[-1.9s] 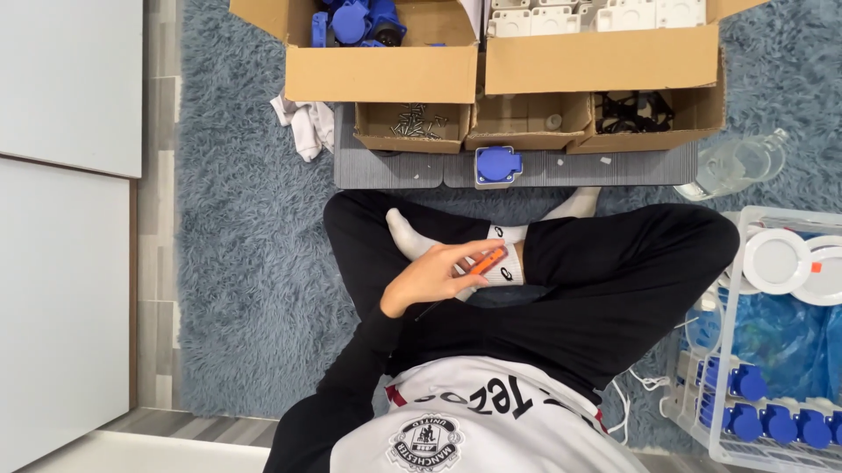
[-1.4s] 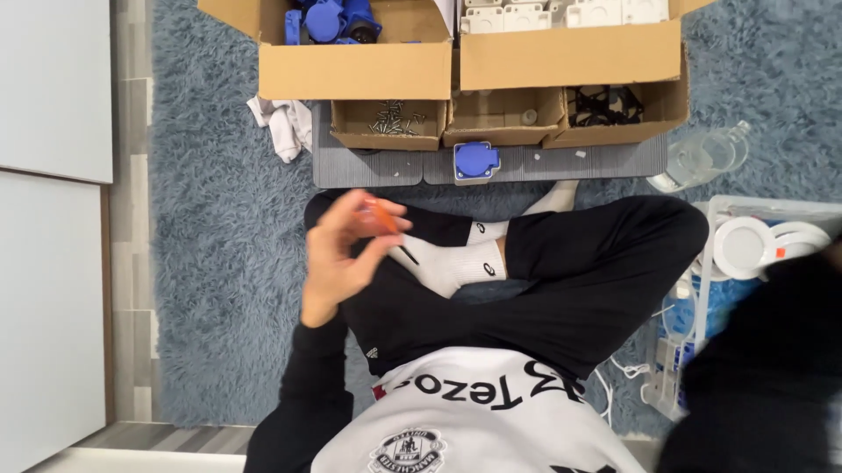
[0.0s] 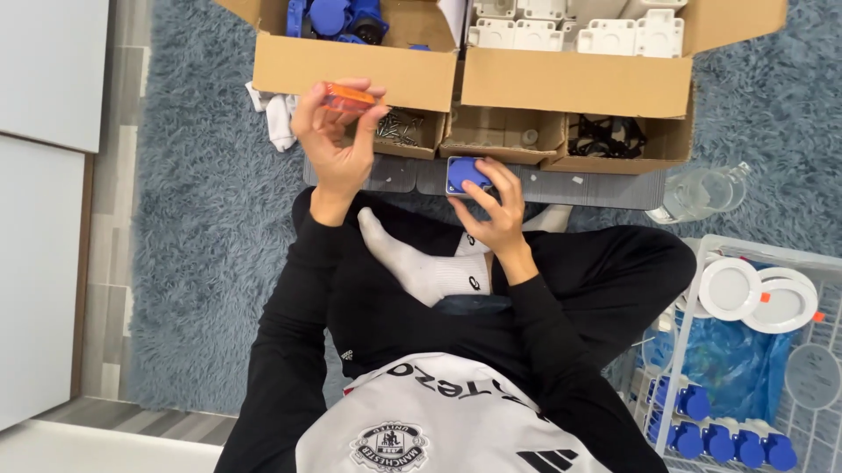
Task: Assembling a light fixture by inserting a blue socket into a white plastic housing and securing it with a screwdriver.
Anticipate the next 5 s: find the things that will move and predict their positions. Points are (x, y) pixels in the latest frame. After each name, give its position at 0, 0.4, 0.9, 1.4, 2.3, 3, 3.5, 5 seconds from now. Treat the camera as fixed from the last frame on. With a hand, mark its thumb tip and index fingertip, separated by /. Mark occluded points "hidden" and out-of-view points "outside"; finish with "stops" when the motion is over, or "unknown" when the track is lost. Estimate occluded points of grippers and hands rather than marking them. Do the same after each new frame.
orange-handled screwdriver: (353, 100) (307, 122) (321, 197) (338, 202) (343, 196) (279, 178) (314, 129) (426, 96)
small metal screw: hidden (411, 120) (443, 210) (448, 225) (451, 224) (405, 190) (405, 168) hidden
left hand: (383, 111)/(326, 88) (327, 121)/(221, 117) (326, 204)/(217, 175) (344, 207)/(255, 176) (339, 198)/(259, 171) (284, 179)/(172, 161) (335, 130)/(231, 95) (416, 76)/(423, 27)
right hand: (453, 194)/(463, 183) (456, 193)/(465, 179) (479, 214)/(468, 180) (455, 227)/(458, 218) (455, 228)/(462, 225) (441, 180)/(443, 180) (445, 179)/(452, 187) (451, 184)/(457, 192)

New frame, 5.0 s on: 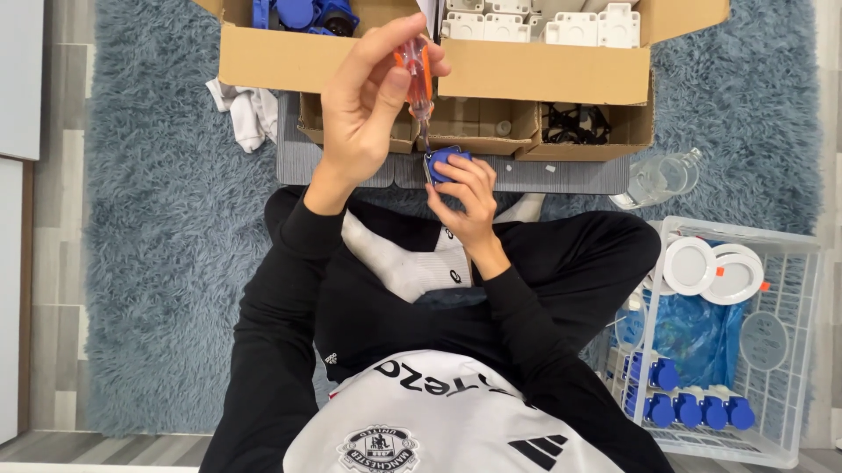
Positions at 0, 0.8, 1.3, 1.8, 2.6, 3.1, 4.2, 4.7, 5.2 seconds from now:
orange-handled screwdriver: (420, 95) (420, 83) (419, 87) (422, 82) (428, 88) (429, 90) (430, 86) (421, 71) (424, 77)
left hand: (408, 74)/(416, 25) (443, 88)/(427, 29) (453, 99)/(430, 37) (453, 94)/(439, 30) (441, 86)/(433, 22) (439, 84)/(438, 29) (437, 75)/(438, 8) (439, 71)/(428, 8) (444, 78)/(434, 28)

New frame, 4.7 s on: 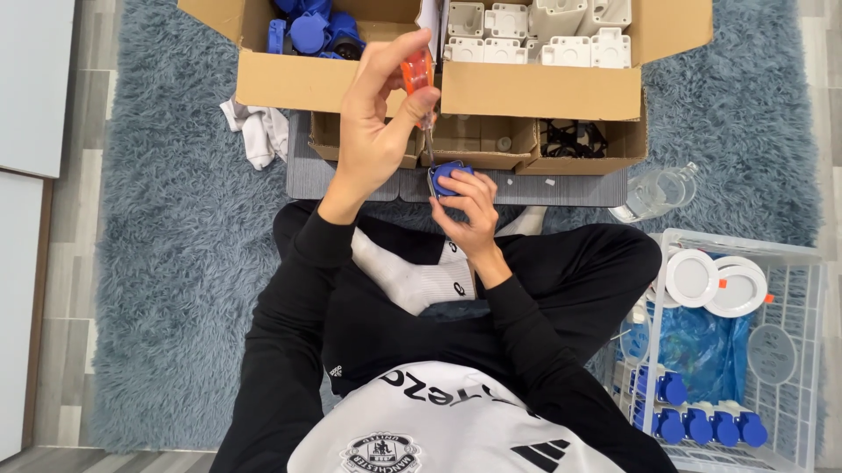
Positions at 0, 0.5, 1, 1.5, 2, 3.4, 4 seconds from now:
orange-handled screwdriver: (422, 95) (426, 100) (431, 102) (431, 104) (433, 112) stops
left hand: (438, 94)/(428, 40) (443, 101)/(434, 57) (445, 98)/(440, 49) (439, 99)/(446, 61) (430, 94)/(448, 59) (440, 104)/(447, 54) (451, 109)/(456, 62)

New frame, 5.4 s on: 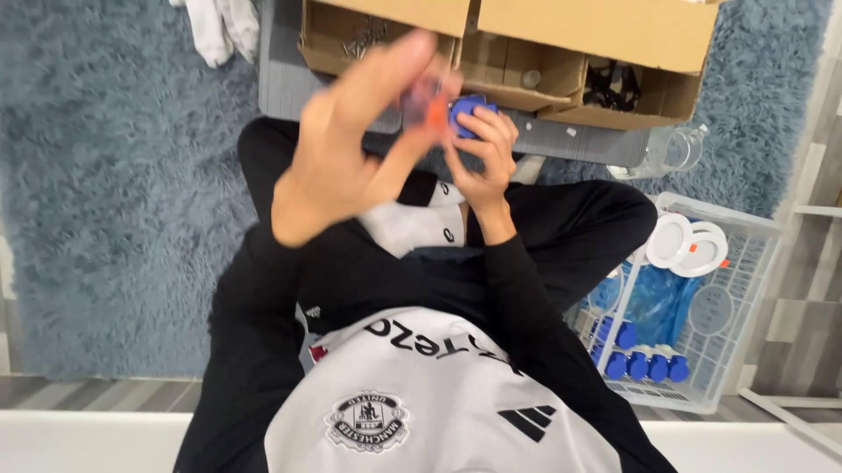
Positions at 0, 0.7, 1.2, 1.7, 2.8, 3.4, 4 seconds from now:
orange-handled screwdriver: (432, 110) (431, 209) (427, 213) (445, 214) stops
blue socket in white housing: (471, 118) (468, 108) (463, 158) (434, 190) (429, 186) (435, 192) (443, 196)
left hand: (445, 123)/(428, 44) (423, 207)/(438, 214) (413, 223)/(432, 217) (411, 173)/(432, 157) (427, 202)/(429, 159) (426, 192)/(436, 160) (422, 194)/(433, 163)
right hand: (446, 138)/(457, 148) (442, 121)/(494, 81) (443, 175)/(488, 138) (424, 221)/(455, 170) (431, 212)/(446, 157) (430, 222)/(449, 166) (436, 222)/(454, 171)

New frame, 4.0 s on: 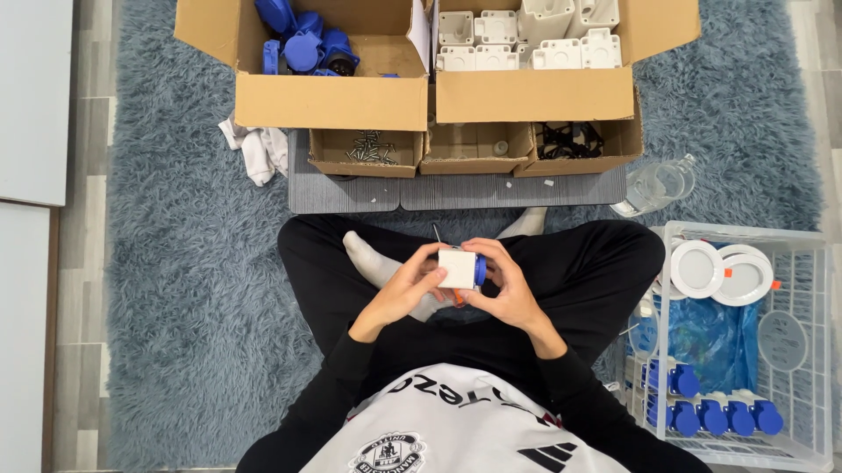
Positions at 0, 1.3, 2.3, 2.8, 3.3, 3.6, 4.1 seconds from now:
left hand: (442, 270)/(449, 246) (455, 296)/(451, 245) (458, 290)/(452, 248) (454, 288)/(447, 240) (434, 265)/(449, 245) (448, 281)/(446, 240) (457, 296)/(444, 242)
right hand: (459, 292)/(465, 247) (482, 263)/(464, 240) (475, 269)/(467, 242) (466, 280)/(469, 236) (457, 292)/(465, 251) (455, 299)/(466, 236) (466, 280)/(468, 240)

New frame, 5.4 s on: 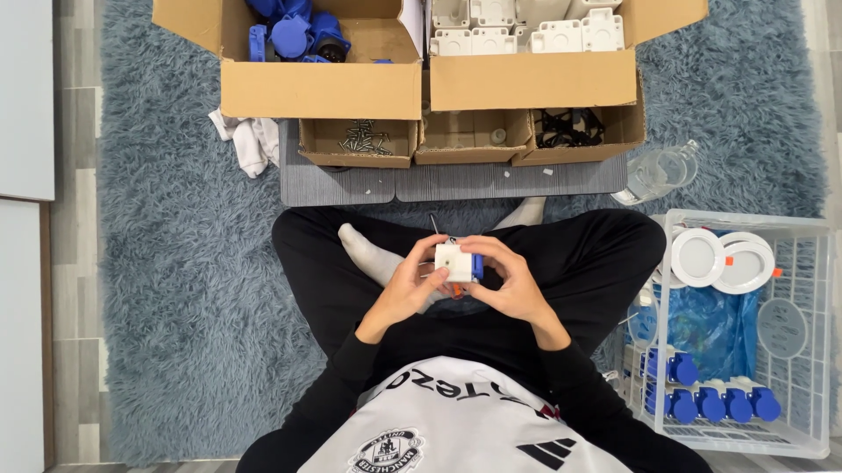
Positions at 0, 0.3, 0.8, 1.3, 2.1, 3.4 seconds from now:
blue socket in white housing: (458, 263) (454, 259) (456, 262) (455, 259) (707, 275) (695, 364)
right hand: (461, 285)/(460, 247) (460, 288)/(462, 233) (459, 281)/(463, 235) (467, 275)/(461, 238) (706, 296)/(747, 270) (692, 360)/(691, 346)

